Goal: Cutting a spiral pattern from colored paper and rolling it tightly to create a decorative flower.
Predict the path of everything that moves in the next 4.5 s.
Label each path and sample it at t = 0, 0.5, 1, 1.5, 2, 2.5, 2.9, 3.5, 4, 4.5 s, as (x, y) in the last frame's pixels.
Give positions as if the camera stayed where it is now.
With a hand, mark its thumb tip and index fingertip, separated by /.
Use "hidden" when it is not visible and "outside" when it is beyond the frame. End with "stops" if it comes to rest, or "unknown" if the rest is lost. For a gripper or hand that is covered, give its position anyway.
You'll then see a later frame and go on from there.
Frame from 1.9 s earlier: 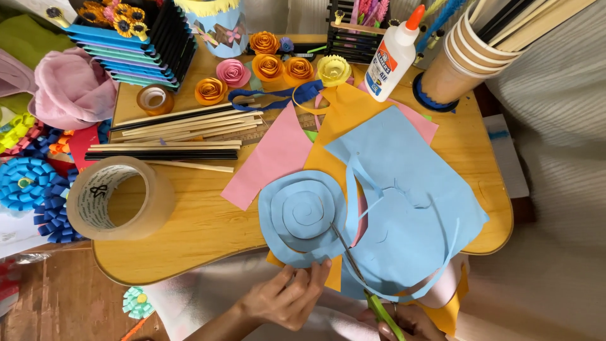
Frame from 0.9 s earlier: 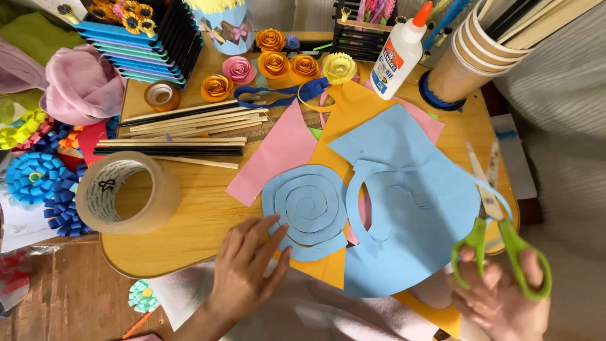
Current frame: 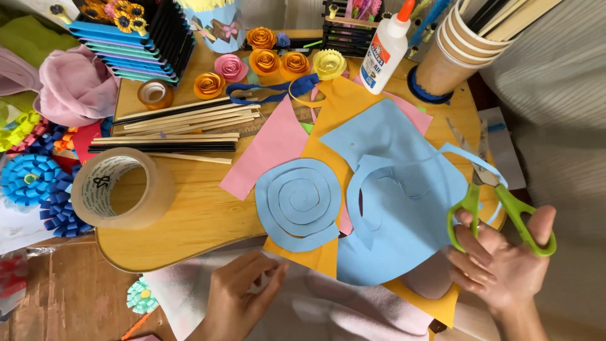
green-handled scissors: (488, 182) (482, 232) (435, 281) (511, 251) (460, 233) (396, 241) (393, 211) (399, 242) (377, 260) (378, 259)
light blue paper spiral: (299, 202) (299, 202) (299, 202) (299, 202) (306, 196) (320, 170) (325, 164) (333, 159) (345, 158) (345, 157)
curved light blue paper offcut with thin tail: (393, 161) (428, 167) (279, 18) (285, 44) stops
left hand: (286, 267)/(278, 276) (435, 203)/(428, 160) (300, 67)/(327, 17) (299, 239)/(295, 223) (287, 233)/(294, 224) (302, 185)/(304, 162) (339, 189)/(346, 182) (340, 195)/(345, 159) (351, 207)/(360, 163) (351, 210)/(361, 166)
right hand: (551, 212)/(468, 229) (556, 274)/(455, 280) (448, 321)/(434, 301) (504, 294)/(517, 248) (443, 278)/(451, 227) (381, 286)/(388, 239) (361, 244)/(385, 208) (421, 297)/(374, 234) (394, 308)/(362, 260) (398, 307)/(365, 257)

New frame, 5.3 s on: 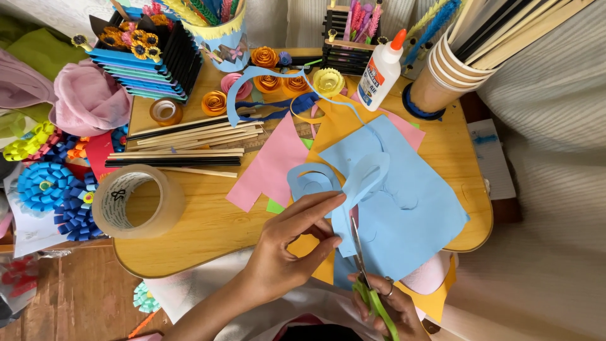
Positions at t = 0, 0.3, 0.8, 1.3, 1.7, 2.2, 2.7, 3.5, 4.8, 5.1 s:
left hand: (337, 238)/(343, 200) (340, 238)/(342, 199) (339, 234)/(343, 207) (342, 238)/(342, 210) (342, 238)/(341, 210) (345, 244)/(344, 214) (345, 245)/(346, 216) (339, 229)/(328, 232) (344, 234)/(332, 249) (341, 233)/(328, 248)
right hand: (376, 320)/(351, 276) (374, 319)/(352, 277) (377, 322)/(349, 278) (376, 320)/(350, 277) (372, 320)/(353, 277) (375, 322)/(352, 273) (377, 321)/(358, 272) (367, 314)/(353, 272) (372, 314)/(357, 267) (370, 314)/(361, 267)

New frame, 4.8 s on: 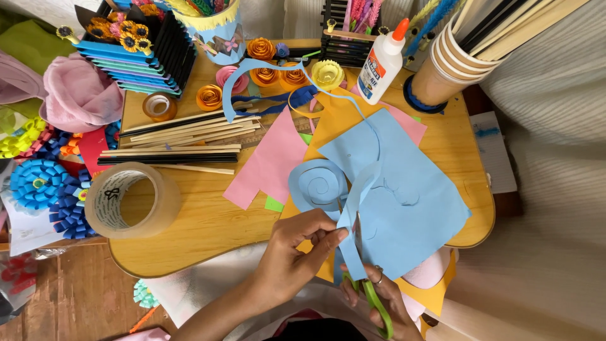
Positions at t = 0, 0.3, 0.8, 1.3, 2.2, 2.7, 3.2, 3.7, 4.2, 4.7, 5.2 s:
green-handled scissors: (356, 268) (355, 265) (354, 264) (351, 266) (353, 262) (349, 264) (351, 261) (351, 261) (355, 259) (354, 256) (352, 254)
right hand: (373, 312)/(358, 263) (371, 312)/(361, 264) (367, 308)/(361, 264) (364, 306)/(333, 265) (367, 303)/(337, 266) (370, 304)/(335, 263) (364, 300)/(338, 265) (363, 299)/(339, 264) (363, 302)/(335, 262) (361, 296)/(336, 262) (358, 296)/(340, 258)

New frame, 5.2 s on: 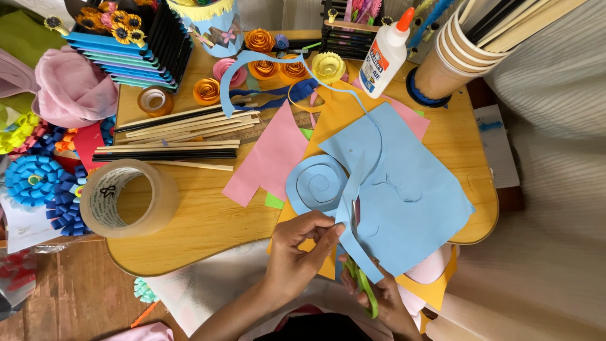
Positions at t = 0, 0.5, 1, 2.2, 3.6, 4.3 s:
green-handled scissors: (353, 254) (358, 255) (443, 226) (416, 182) stops
light blue paper spiral: (324, 188) (324, 187) (321, 182) (309, 193) (332, 189) (333, 162)
left hand: (341, 228)/(334, 242) (340, 226)/(339, 237) (295, 191)/(286, 162) (294, 228)/(295, 210) (331, 188)/(324, 190) (306, 166)/(306, 145)
right hand: (360, 295)/(341, 256) (366, 296)/(341, 254) (432, 256)/(454, 228) (324, 180)/(314, 133) (313, 166)/(303, 165) (359, 154)/(356, 117)

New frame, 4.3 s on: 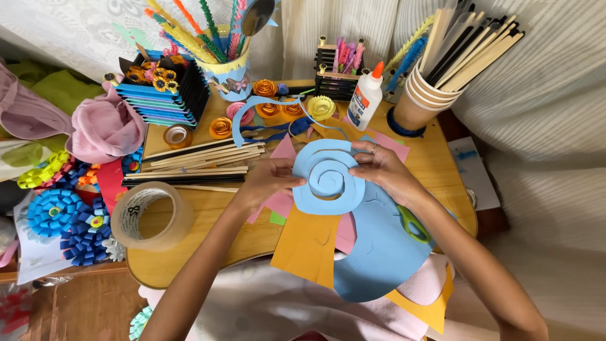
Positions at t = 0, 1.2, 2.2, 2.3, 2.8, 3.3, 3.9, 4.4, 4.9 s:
light blue paper spiral: (329, 179) (311, 165) (312, 181) (311, 179) stops
left hand: (306, 184)/(305, 168) (299, 134)/(300, 133) (307, 147)/(309, 141) stops
right hand: (350, 174)/(346, 144) (316, 129)/(317, 121) (312, 143)/(308, 141) (311, 145)/(308, 142) (305, 150)/(304, 144) (306, 148)/(303, 144) (305, 152)/(306, 149) (310, 147)/(313, 144) (307, 143)/(304, 144)

